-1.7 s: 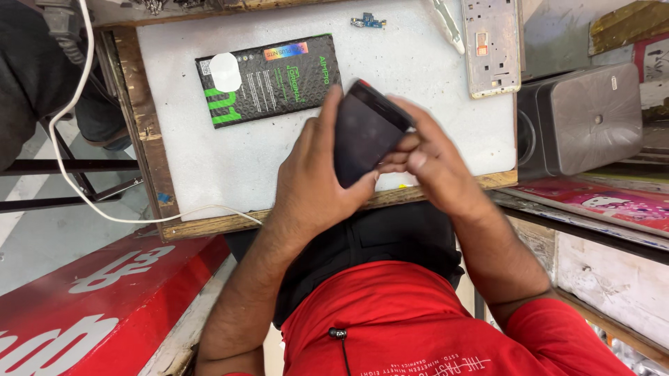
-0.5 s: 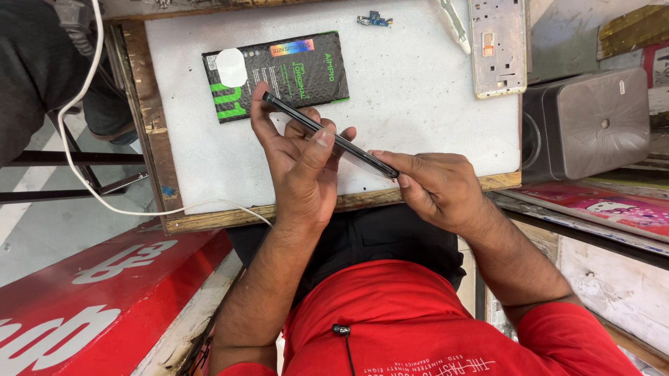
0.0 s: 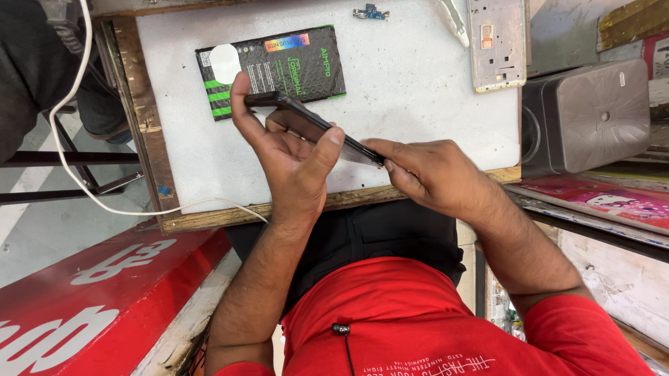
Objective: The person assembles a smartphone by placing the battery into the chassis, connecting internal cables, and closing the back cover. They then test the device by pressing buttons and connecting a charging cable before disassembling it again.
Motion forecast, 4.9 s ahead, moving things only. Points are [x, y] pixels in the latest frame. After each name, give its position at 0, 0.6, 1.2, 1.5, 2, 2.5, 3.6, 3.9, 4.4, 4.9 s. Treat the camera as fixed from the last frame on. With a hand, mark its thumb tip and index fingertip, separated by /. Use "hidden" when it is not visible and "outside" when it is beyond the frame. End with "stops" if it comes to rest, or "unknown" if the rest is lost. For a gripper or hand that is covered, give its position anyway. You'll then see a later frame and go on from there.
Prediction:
black smartphone: [317, 126] [342, 129] [359, 111] [367, 105] [381, 115] [386, 79] [334, 95] [324, 92] [347, 89] [351, 95]
left hand: [336, 133]/[246, 82] [374, 148]/[303, 62] [388, 135]/[330, 47] [388, 127]/[344, 44] [393, 137]/[413, 74] [369, 113]/[255, 36] [355, 102]/[291, 58] [356, 102]/[280, 49] [392, 115]/[311, 43] [391, 120]/[310, 51]
right hand: [385, 167]/[365, 139] [379, 146]/[365, 111] [397, 100]/[381, 86] [407, 93]/[388, 80] [430, 125]/[408, 92] [459, 102]/[447, 74] [401, 140]/[385, 111] [390, 135]/[373, 99] [375, 76]/[359, 48] [383, 74]/[365, 57]

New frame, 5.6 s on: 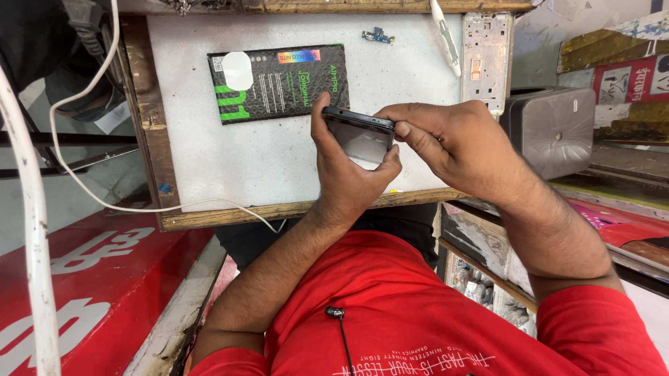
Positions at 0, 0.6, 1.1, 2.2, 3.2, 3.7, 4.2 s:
black smartphone: [360, 137] [365, 138] [369, 140] [303, 122] [333, 123] [319, 125] [335, 144]
black phone back cover: hidden hidden hidden [319, 117] [351, 116] [388, 93] [396, 105]
left hand: [393, 150]/[326, 98] [397, 152]/[333, 103] [399, 150]/[334, 105] [324, 138]/[277, 71] [341, 148]/[317, 92] [325, 142]/[314, 104] [319, 153]/[341, 107]
right hand: [397, 131]/[383, 113] [410, 134]/[389, 111] [411, 131]/[390, 113] [352, 167]/[335, 117] [370, 171]/[366, 119] [428, 133]/[395, 109] [452, 128]/[458, 99]

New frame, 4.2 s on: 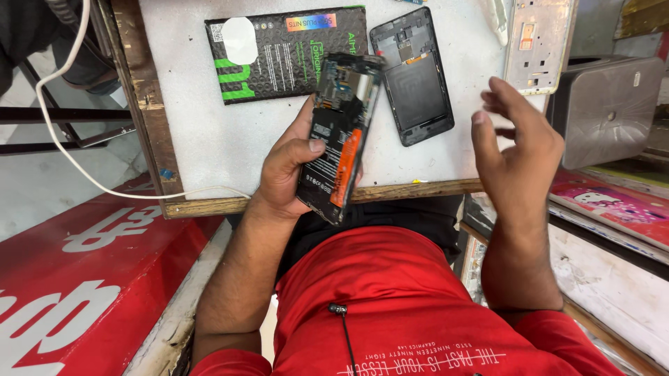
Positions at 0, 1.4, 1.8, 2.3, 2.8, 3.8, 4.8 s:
black smartphone: [339, 136] [370, 127] [368, 125] [371, 125] [369, 123] [315, 67] [360, 136]
black phone back cover: [412, 76] [412, 76] [412, 76] [412, 76] [412, 76] [420, 73] [440, 69]
black and green flat package: [286, 54] [286, 54] [286, 54] [286, 54] [286, 54] [309, 46] [394, 125]
left hand: [320, 147]/[347, 90] [373, 143]/[364, 132] [369, 146]/[361, 134] [371, 160]/[376, 137] [375, 166]/[383, 138] [292, 61]/[299, 23] [346, 176]/[347, 107]
right hand: [480, 116]/[490, 81] [361, 195]/[386, 136] [362, 194]/[385, 138] [363, 194]/[392, 136] [363, 196]/[384, 136] [425, 154]/[433, 129] [439, 155]/[436, 140]

